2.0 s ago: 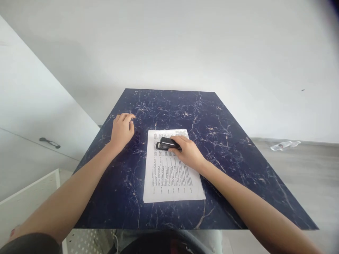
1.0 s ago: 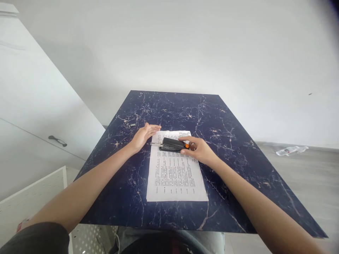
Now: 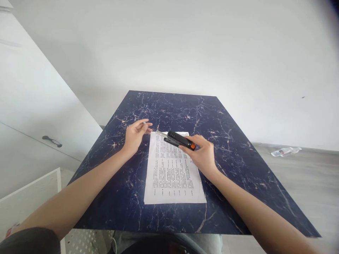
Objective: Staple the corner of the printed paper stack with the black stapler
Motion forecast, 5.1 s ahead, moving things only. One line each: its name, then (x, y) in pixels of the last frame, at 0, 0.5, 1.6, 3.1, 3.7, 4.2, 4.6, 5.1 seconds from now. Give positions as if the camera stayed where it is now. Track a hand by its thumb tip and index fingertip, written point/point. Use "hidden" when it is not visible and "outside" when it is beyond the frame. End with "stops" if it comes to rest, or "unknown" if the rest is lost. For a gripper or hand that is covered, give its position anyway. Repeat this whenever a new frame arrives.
black stapler with orange button: (180, 141) (174, 145) (176, 146) (177, 147) stops
small strip of staples: (145, 126) hidden (224, 138) stops
small strip of staples: (131, 125) (131, 125) (135, 123) (163, 142) (163, 142) (164, 142) hidden hidden
left hand: (149, 125)/(150, 121) (166, 153)/(170, 154) (137, 125)/(139, 123) (161, 145)/(162, 142) (162, 146)/(162, 144) (162, 146)/(162, 145) (154, 145)/(160, 143) (163, 145)/(167, 144)
right hand: (181, 146)/(181, 141) (177, 160)/(172, 149) (224, 137)/(227, 137) (182, 151)/(179, 144) stops

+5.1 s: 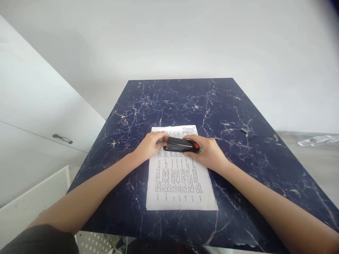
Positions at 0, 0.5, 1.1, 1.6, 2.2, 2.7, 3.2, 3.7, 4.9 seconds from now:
black stapler with orange button: (181, 145) (178, 145) (178, 145) (195, 153) (254, 166) (253, 163) (251, 165) (190, 154) (142, 145)
printed paper stack: (179, 167) (179, 167) (179, 167) (194, 178) (248, 191) (243, 185) (246, 189) (186, 179) (136, 168)
blue marble-patterned tabletop board: (186, 147) (186, 147) (186, 147) (186, 147) (186, 147) (182, 164) (181, 148) (188, 153) (185, 150)
left hand: (166, 142)/(170, 142) (149, 124)/(149, 119) (143, 123)/(136, 115) (142, 123)/(136, 116) (142, 123)/(136, 116) (113, 118)/(106, 121) (112, 120)/(107, 124) stops
right hand: (188, 151)/(184, 140) (184, 154)/(179, 139) (184, 153)/(181, 143) (201, 161)/(197, 149) (255, 177)/(253, 159) (314, 154)/(301, 160) (283, 185)/(266, 163) (187, 166)/(187, 156) (237, 133)/(233, 128)

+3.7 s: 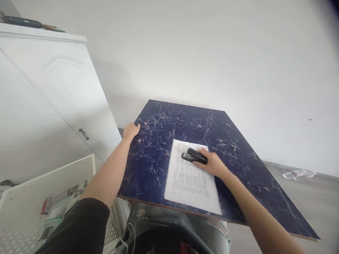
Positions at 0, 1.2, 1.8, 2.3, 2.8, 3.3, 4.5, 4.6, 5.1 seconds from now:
black stapler with orange button: (195, 157) (160, 145) (160, 145) (160, 145) (156, 144) (157, 143) (192, 151) (191, 153) (220, 142)
printed paper stack: (191, 175) (154, 160) (154, 160) (154, 160) (154, 160) (154, 160) (190, 170) (190, 171) (189, 166)
left hand: (139, 124)/(133, 126) (139, 124)/(133, 126) (139, 124)/(133, 126) (139, 124)/(133, 126) (139, 124)/(133, 126) (139, 124)/(133, 126) (165, 127)/(166, 126) (177, 136)/(178, 132) (182, 141)/(187, 139)
right hand: (195, 161)/(194, 156) (228, 146)/(226, 143) (165, 129)/(162, 128) (157, 125)/(156, 126) (155, 148)/(156, 143) (155, 148)/(156, 142) (191, 157)/(192, 153) (193, 156)/(192, 152) (218, 145)/(219, 143)

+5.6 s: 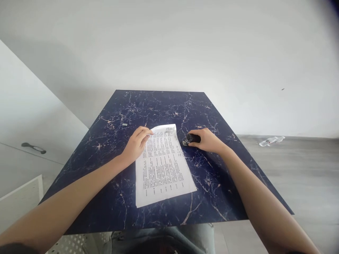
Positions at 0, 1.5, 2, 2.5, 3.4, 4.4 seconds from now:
black stapler with orange button: (192, 139) (189, 143) (189, 143) (190, 146) stops
printed paper stack: (163, 164) (160, 164) (160, 165) (159, 162) (157, 157) (156, 154)
right hand: (189, 143)/(188, 139) (188, 131)/(187, 141) (187, 131)/(191, 142) (186, 133)/(186, 143) stops

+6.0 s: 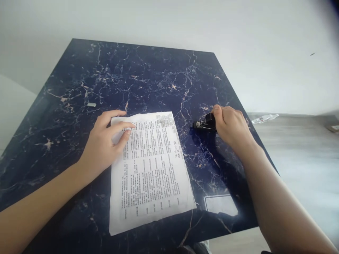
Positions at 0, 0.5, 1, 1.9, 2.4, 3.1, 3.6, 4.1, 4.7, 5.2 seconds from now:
black stapler with orange button: (207, 123) (212, 124) (214, 115) (158, 141) (158, 141) (155, 145) (156, 146) (156, 144) (155, 146) (155, 146)
printed paper stack: (149, 169) (158, 163) stops
small strip of staples: hidden hidden hidden hidden hidden hidden (113, 134) (61, 177) (194, 121) (221, 110)
left hand: (130, 131)/(135, 128) (138, 145)/(144, 138) (146, 163)/(152, 135) (145, 168)/(146, 127) (144, 168)/(147, 128) (119, 130)/(133, 119) (130, 132)/(139, 128) (105, 147)/(112, 135) (146, 184)/(142, 185) (79, 109)/(86, 99)
right hand: (214, 106)/(211, 121) (210, 131)/(215, 124) (218, 121)/(217, 114) (163, 149)/(159, 135) (173, 140)/(164, 134) (163, 150)/(161, 145) (170, 158)/(142, 176) (160, 152)/(158, 142) (152, 192)/(136, 202) (221, 108)/(221, 108)

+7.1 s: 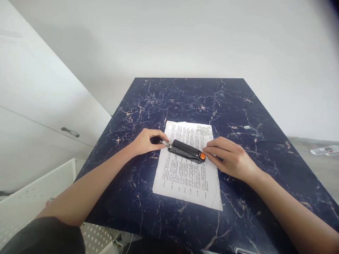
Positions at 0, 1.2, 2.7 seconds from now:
left hand: (165, 146)/(168, 141) (166, 147)/(167, 146) (165, 133)/(165, 130)
right hand: (207, 153)/(203, 153) (207, 154)/(201, 154) (193, 164)/(187, 150)

